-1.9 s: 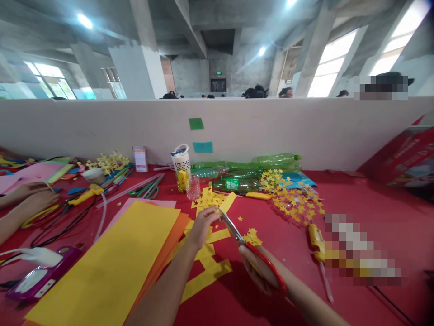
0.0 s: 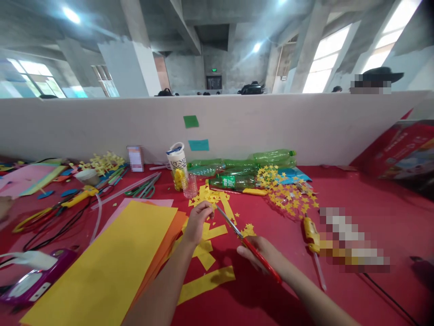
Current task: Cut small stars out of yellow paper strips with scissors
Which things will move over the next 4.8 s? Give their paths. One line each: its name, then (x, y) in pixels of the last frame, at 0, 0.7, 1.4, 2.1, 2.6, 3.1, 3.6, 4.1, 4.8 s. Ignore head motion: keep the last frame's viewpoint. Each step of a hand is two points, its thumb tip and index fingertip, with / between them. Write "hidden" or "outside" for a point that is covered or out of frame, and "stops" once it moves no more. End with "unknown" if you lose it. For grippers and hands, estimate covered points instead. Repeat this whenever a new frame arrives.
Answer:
right hand: (237, 249)/(253, 262) (241, 246)/(248, 261) (240, 243)/(248, 259) (240, 244)/(250, 260) (239, 245)/(249, 261) (237, 244)/(248, 259) stops

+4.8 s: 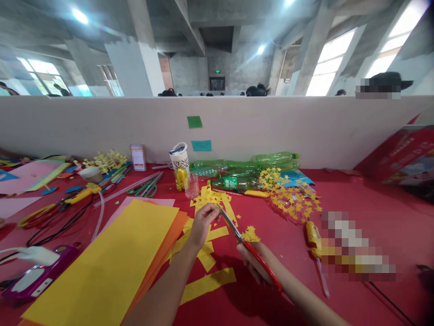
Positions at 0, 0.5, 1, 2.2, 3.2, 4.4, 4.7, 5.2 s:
red-handled scissors: (247, 244) (265, 225) (266, 224) (268, 224) (259, 231) (245, 250) stops
yellow paper strip: (229, 207) (229, 207) (229, 207) (212, 201) (242, 216) (218, 196) stops
left hand: (219, 210)/(219, 216) (230, 221)/(231, 226) (239, 227)/(236, 235) (218, 205)/(220, 202) (237, 238)/(234, 245) (215, 218)/(214, 225) stops
right hand: (238, 243)/(246, 263) (257, 221)/(257, 239) (257, 220)/(260, 236) (257, 222)/(262, 233) (246, 236)/(252, 248) (238, 256)/(246, 269) (240, 255)/(246, 271) (239, 250)/(247, 269)

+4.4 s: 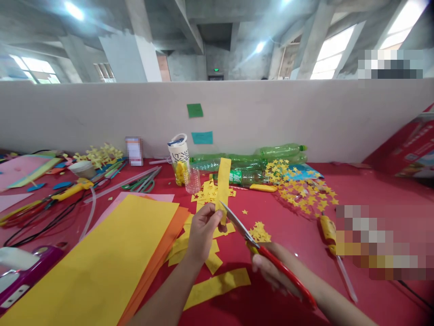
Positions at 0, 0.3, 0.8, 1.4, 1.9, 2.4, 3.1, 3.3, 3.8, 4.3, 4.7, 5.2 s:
yellow paper strip: (223, 187) (225, 188) (225, 188) (226, 188) (225, 190) (211, 193) (209, 194) (208, 194) (216, 191) (230, 184) (239, 204) (238, 207)
left hand: (221, 212)/(220, 220) (222, 213)/(220, 220) (221, 213)/(222, 219) (221, 212)/(221, 219) (221, 212)/(221, 219) (225, 213)/(226, 225) (224, 214)/(225, 226) (224, 213)/(225, 225) (221, 212)/(219, 224) (226, 212)/(233, 226) (214, 206)/(218, 210) (215, 209)/(218, 216)
right hand: (252, 255)/(260, 271) (255, 254)/(260, 273) (253, 248)/(262, 270) (251, 247)/(261, 270) (250, 247)/(261, 269) (251, 250)/(258, 270) (249, 247)/(257, 271) (249, 247)/(258, 273) (246, 247)/(261, 268) (245, 247)/(263, 263) (242, 254)/(262, 267) (247, 256)/(258, 275)

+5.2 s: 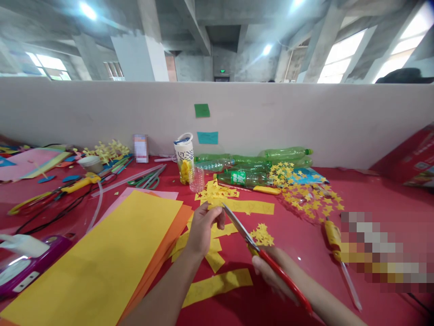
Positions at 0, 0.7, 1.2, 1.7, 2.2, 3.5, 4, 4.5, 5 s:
yellow paper strip: (244, 206) (245, 210) (245, 209) (244, 208) (243, 208) (242, 203) (235, 189) (233, 190) (231, 193)
left hand: (220, 208)/(223, 215) (219, 209)/(222, 215) (220, 209)/(222, 215) (219, 209)/(221, 215) (219, 208)/(222, 215) (219, 209)/(222, 221) (222, 209)/(224, 223) (225, 213)/(226, 227) (224, 213)/(224, 228)

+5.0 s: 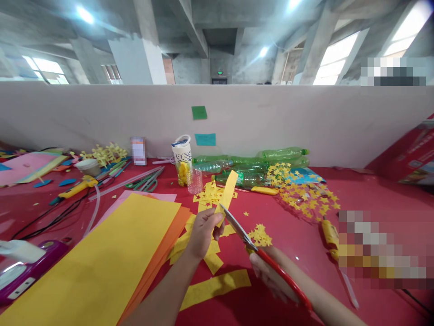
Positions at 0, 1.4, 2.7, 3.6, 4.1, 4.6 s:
yellow paper strip: (228, 194) (247, 192) (242, 219) (226, 224) stops
left hand: (222, 214)/(221, 229) (223, 209)/(226, 217) (215, 208)/(216, 223) (212, 205)/(211, 213) stops
right hand: (249, 251)/(260, 275) (246, 249)/(260, 268) (247, 254)/(259, 275) (244, 257)/(261, 274) stops

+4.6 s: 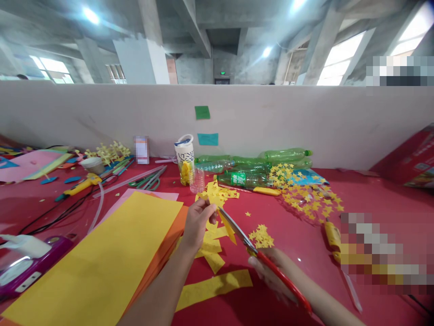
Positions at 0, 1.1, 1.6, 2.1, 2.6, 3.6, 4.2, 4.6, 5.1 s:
yellow paper strip: (228, 225) (246, 216) (248, 217) (233, 220) (222, 215) (219, 214) (217, 215) (216, 215) (223, 225)
left hand: (215, 205)/(214, 211) (223, 211)/(220, 218) (222, 211)/(220, 216) (218, 204)/(215, 213) (219, 204)/(217, 210) (219, 204)/(218, 211) (218, 204)/(217, 214) (216, 204)/(215, 216) (222, 207)/(222, 217)

